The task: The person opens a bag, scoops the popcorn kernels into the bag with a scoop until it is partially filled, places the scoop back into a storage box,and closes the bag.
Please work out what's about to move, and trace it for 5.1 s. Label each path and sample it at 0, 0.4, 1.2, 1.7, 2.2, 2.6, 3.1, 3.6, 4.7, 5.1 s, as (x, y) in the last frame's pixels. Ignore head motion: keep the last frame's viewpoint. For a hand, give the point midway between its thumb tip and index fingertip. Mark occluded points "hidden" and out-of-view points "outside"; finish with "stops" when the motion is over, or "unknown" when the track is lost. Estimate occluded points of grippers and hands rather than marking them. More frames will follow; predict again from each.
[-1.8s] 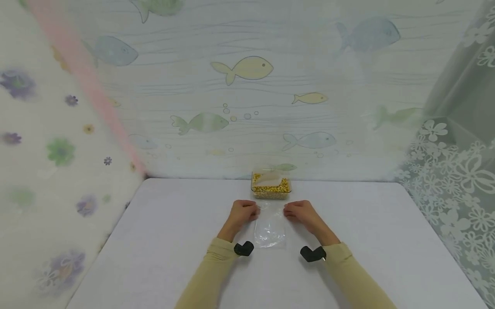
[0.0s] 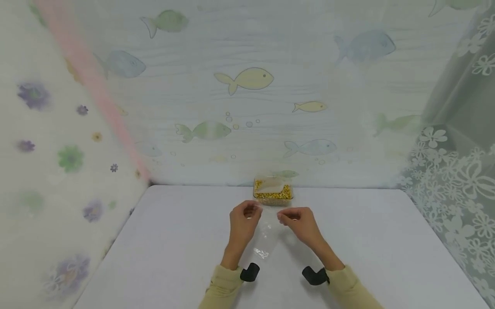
left hand: (258, 207) (254, 204) (258, 203) (256, 203) (256, 209) (255, 211) (259, 213) (259, 215) (265, 214) (262, 213)

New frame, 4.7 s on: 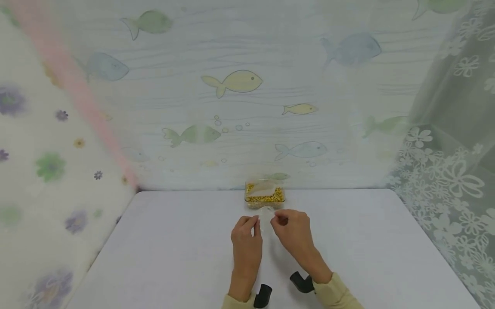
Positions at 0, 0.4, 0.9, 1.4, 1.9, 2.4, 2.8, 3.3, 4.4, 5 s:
left hand: (257, 219) (254, 217) (258, 220) (252, 222) (251, 222) (252, 222) (248, 220) stops
right hand: (272, 217) (274, 215) (271, 215) (273, 215) (273, 214) (268, 215) (267, 213) (276, 206) (299, 205) (303, 189)

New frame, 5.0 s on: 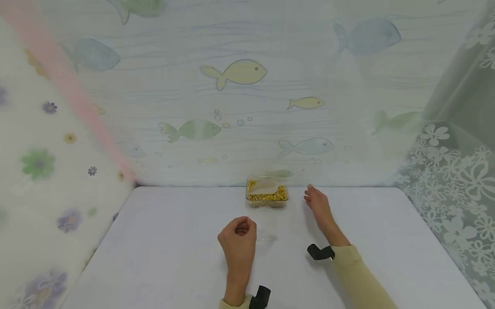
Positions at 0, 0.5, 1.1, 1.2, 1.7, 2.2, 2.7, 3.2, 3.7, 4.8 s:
translucent plastic scoop: (266, 186) (266, 186) (266, 186) (266, 186) (266, 186) (266, 186) (266, 186) (266, 187) (267, 187) (280, 183)
right hand: (307, 187) (303, 179) (299, 174) (299, 174) (297, 174) (293, 176) (292, 178) (284, 181) (284, 181) (293, 173)

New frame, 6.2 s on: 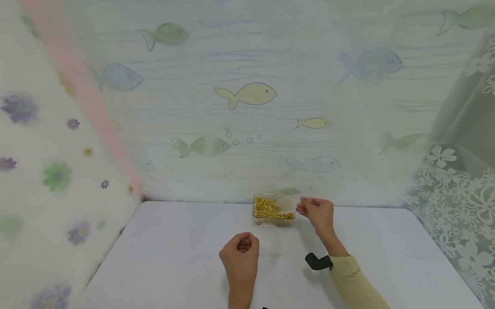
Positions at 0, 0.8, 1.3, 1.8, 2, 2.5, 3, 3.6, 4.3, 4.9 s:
translucent plastic scoop: (285, 204) (279, 202) (283, 198) (282, 196) (281, 198) (282, 206) (282, 219) (280, 226) (278, 232) (275, 235)
right hand: (300, 198) (300, 200) (302, 199) (304, 199) (304, 200) (308, 206) (309, 215) (304, 219) (299, 219) (291, 225)

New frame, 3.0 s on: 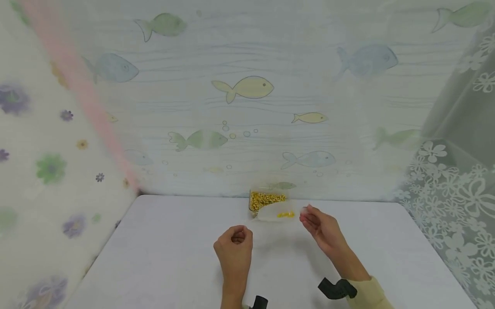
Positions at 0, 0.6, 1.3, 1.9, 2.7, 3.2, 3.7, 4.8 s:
translucent plastic scoop: (278, 212) (276, 219) (273, 225) (270, 227) (281, 215) (288, 203) (279, 203) (274, 197)
right hand: (304, 208) (299, 212) (294, 212) (286, 218) (304, 208) (303, 200) (294, 199) (293, 198)

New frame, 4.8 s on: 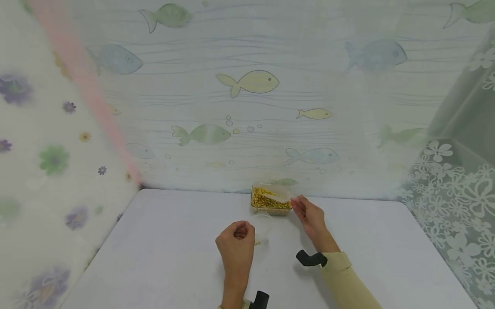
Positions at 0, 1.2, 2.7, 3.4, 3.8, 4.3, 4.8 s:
clear plastic zip bag: (263, 232) (265, 232) (267, 235) (270, 238) (270, 239) (272, 243) (274, 246)
translucent plastic scoop: (276, 194) (277, 190) (284, 213) (285, 218) (281, 220) (279, 225) (281, 231)
left hand: (247, 224) (249, 224) (251, 226) (255, 227) (255, 226) (256, 229) (258, 231)
right hand: (296, 195) (301, 194) (310, 208) (308, 210) (305, 208) (301, 215) (300, 223)

